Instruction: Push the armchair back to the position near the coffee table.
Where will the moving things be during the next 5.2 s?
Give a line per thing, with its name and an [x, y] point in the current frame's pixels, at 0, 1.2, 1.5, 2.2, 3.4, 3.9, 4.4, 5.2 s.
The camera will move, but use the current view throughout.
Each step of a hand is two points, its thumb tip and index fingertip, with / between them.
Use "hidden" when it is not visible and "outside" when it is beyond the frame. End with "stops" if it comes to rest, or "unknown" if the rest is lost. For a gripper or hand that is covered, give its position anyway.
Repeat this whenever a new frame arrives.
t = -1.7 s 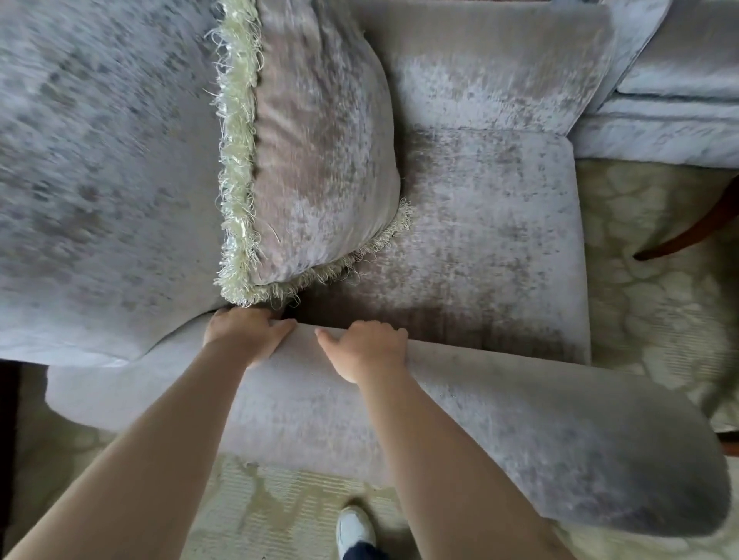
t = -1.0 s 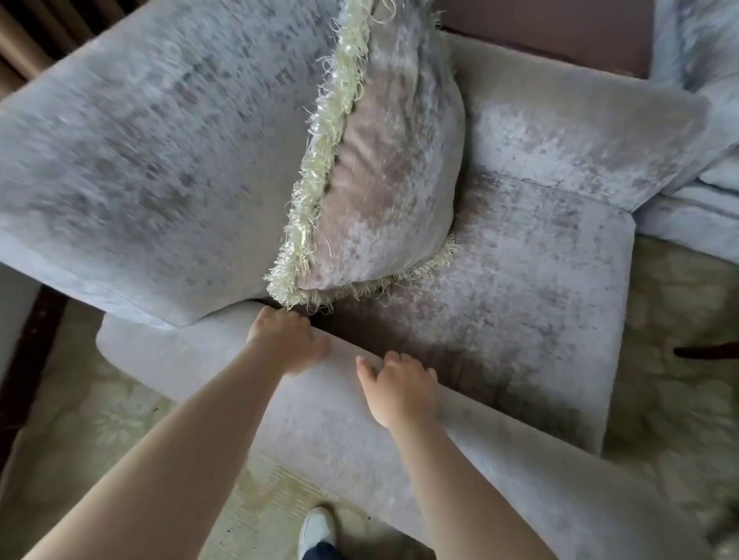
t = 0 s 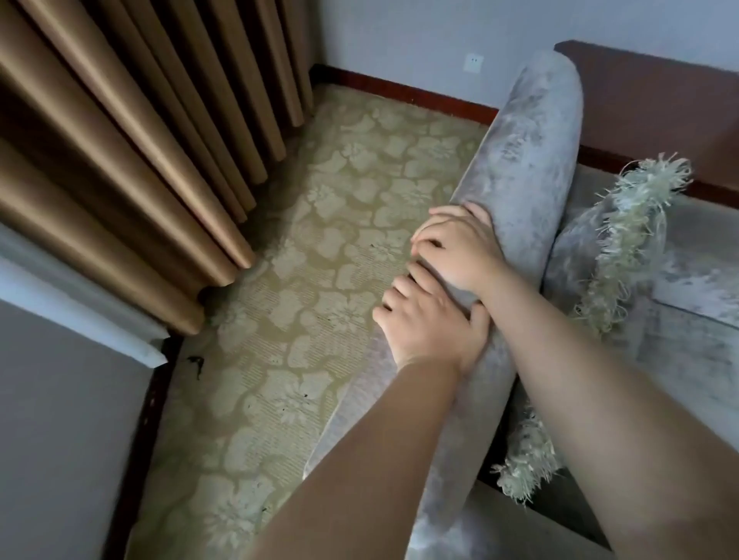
grey velvet armchair: [577, 369] [553, 375] [545, 372] [548, 358] [577, 378] stops
left hand: [470, 299]/[400, 267] [356, 455]/[369, 487] [345, 462]/[347, 475] [371, 492]/[380, 507] [276, 366]/[258, 384] [263, 226]/[246, 214] [416, 82]/[404, 71] [545, 52]/[547, 51]
right hand: [418, 240]/[412, 247] [352, 417]/[363, 416] [355, 407]/[372, 415] [373, 428]/[389, 426] [316, 361]/[336, 362] [311, 247]/[327, 259] [485, 116]/[500, 134] [563, 90]/[564, 120]

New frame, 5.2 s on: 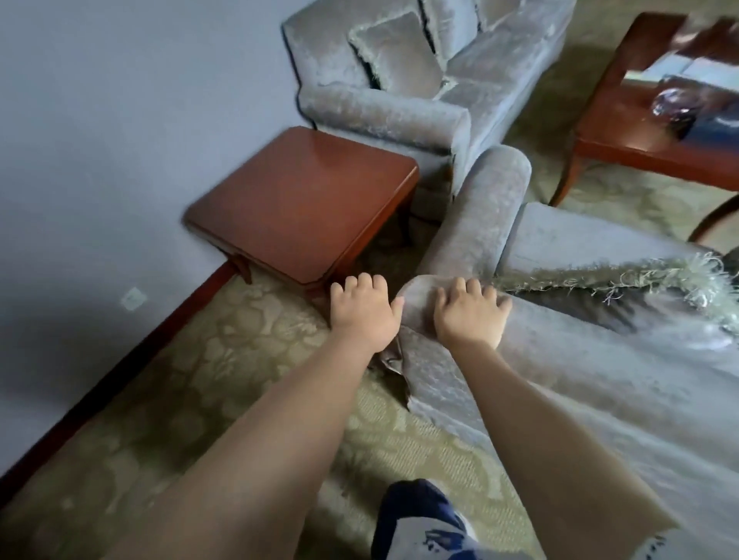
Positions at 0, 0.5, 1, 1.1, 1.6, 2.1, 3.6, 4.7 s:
grey velvet armchair: [577, 335] [577, 335] [577, 335] [596, 328] [587, 323] [629, 349] [600, 344] [558, 304]
left hand: [397, 295]/[373, 286] [460, 241]/[447, 234] [518, 298]/[526, 286] [523, 326]/[549, 318] [516, 387]/[527, 400] [473, 371]/[496, 395] [435, 302]/[443, 317] [624, 351]/[635, 320]
right hand: [443, 291]/[456, 296] [459, 284]/[467, 290] [476, 296]/[516, 365] [475, 305]/[503, 373] [479, 315]/[502, 372] [435, 334]/[421, 346] [415, 289]/[399, 307] [674, 325]/[658, 356]

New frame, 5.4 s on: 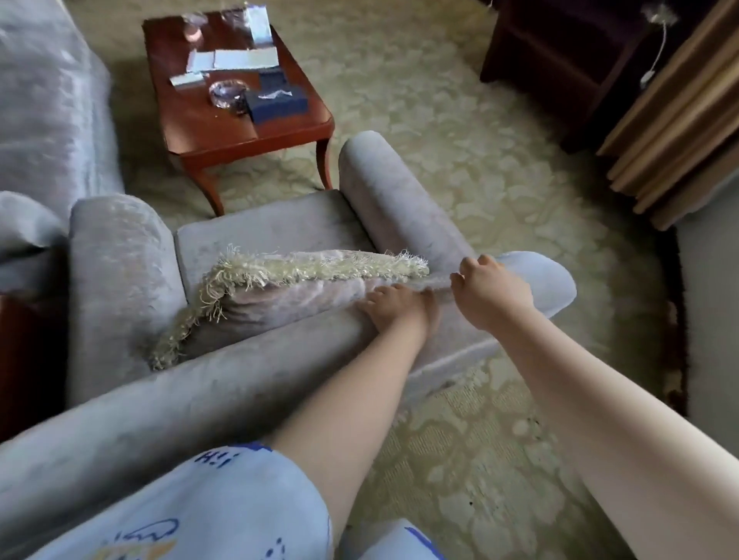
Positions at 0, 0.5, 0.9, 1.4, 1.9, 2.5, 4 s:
grey velvet armchair: [289, 306] [289, 306] [289, 306] [289, 306] [269, 307] [287, 338] [297, 294]
left hand: [421, 291]/[391, 293] [409, 289]/[399, 295] [406, 291]/[380, 289] [463, 293]/[465, 350] [465, 296]/[466, 356] [552, 317]/[540, 321] [558, 330]/[563, 366]
right hand: [457, 269]/[467, 270] [432, 283]/[425, 275] [455, 289]/[432, 281] [457, 248]/[434, 250] [463, 359]/[450, 373] [536, 325]/[513, 343] [471, 347]/[412, 312]

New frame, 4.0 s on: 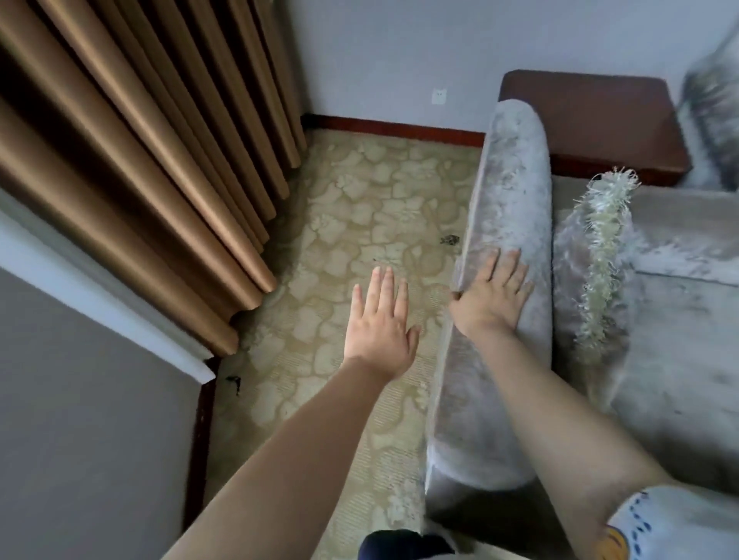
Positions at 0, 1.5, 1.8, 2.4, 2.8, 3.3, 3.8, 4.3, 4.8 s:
grey velvet armchair: [589, 323] [589, 323] [589, 323] [570, 320] [572, 315] [570, 313] [580, 305] stops
left hand: [416, 320]/[398, 274] [496, 118]/[513, 97] [523, 115]/[528, 108] [520, 120]/[529, 120] [531, 114]/[536, 119] [531, 111]/[537, 117] [525, 108]/[534, 115] [515, 111]/[537, 99] [487, 155]/[520, 142]
right hand: [448, 293]/[500, 250] [491, 125]/[537, 125] [490, 118]/[534, 127] [518, 114]/[519, 129] [528, 111]/[523, 122] [530, 115]/[524, 129] [527, 116]/[525, 130] [516, 112]/[536, 120] [483, 171]/[513, 175]

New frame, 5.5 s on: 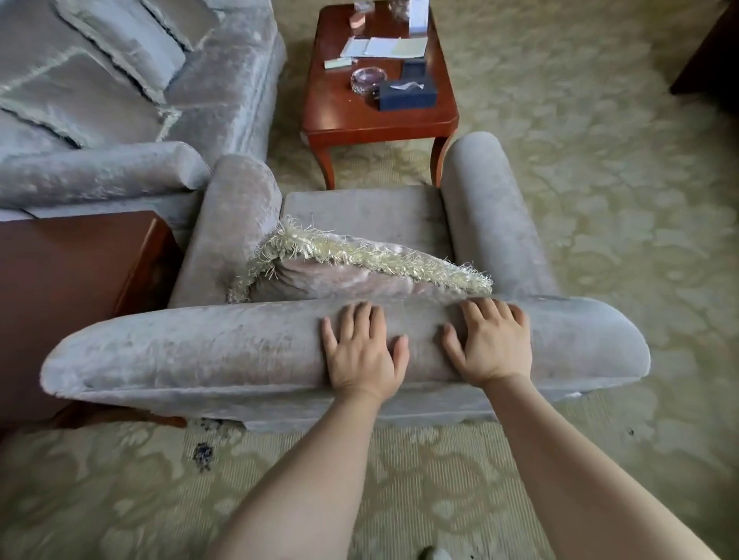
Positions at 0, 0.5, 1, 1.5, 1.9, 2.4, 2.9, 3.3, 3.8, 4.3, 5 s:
grey velvet armchair: [358, 289] [358, 289] [380, 290] [392, 291] [366, 313] [308, 300] [337, 289] [363, 281] stops
left hand: [398, 339]/[375, 319] [501, 343]/[468, 308] [548, 328]/[518, 306] [540, 321]/[512, 310] [395, 357]/[366, 319] [94, 356]/[75, 339] [87, 349]/[71, 337] [198, 342]/[186, 311] [402, 316]/[380, 306] [395, 307]/[368, 285] [452, 300]/[441, 375]
right hand: [447, 326]/[468, 327] [518, 325]/[517, 318] [572, 319]/[568, 326] [569, 310]/[570, 316] [452, 330]/[464, 316] [87, 357]/[117, 350] [77, 352]/[111, 347] [203, 347]/[225, 327] [443, 308]/[449, 297] [447, 331]/[444, 296] [520, 264]/[494, 250]

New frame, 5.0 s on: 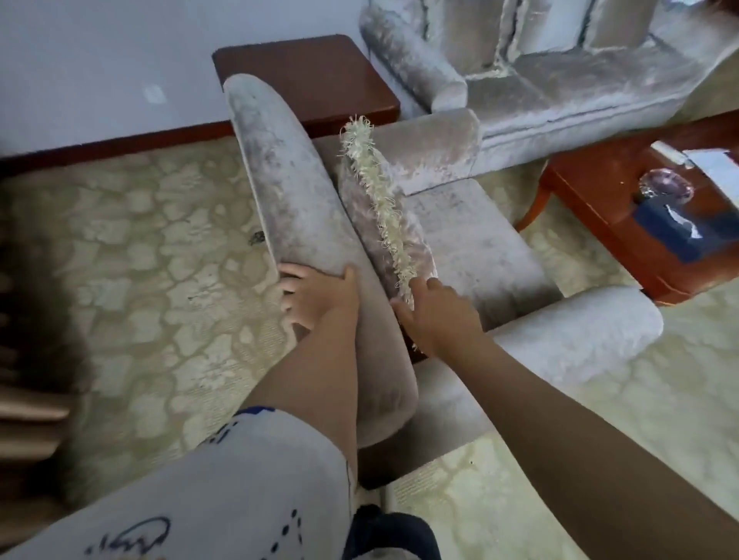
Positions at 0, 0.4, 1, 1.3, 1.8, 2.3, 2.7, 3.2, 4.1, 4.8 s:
grey velvet armchair: [410, 271] [410, 271] [386, 257] [371, 253] [375, 262] [403, 287] [403, 287] [403, 287] [422, 300] [424, 306]
left hand: [350, 267]/[278, 270] [345, 268]/[276, 271] [316, 341]/[312, 385] [312, 345]/[326, 384] [320, 357]/[324, 400] [341, 346]/[322, 362] [533, 320]/[497, 301] [570, 316]/[534, 316] [468, 352]/[457, 369] [458, 360]/[441, 376]
right hand: [393, 298]/[412, 286] [370, 266]/[382, 263] [328, 301]/[305, 293] [286, 332]/[289, 334] [290, 342]/[294, 340] [415, 335]/[396, 315] [543, 291]/[539, 280] [584, 305]/[575, 301] [513, 332]/[513, 339] [488, 349]/[508, 360]

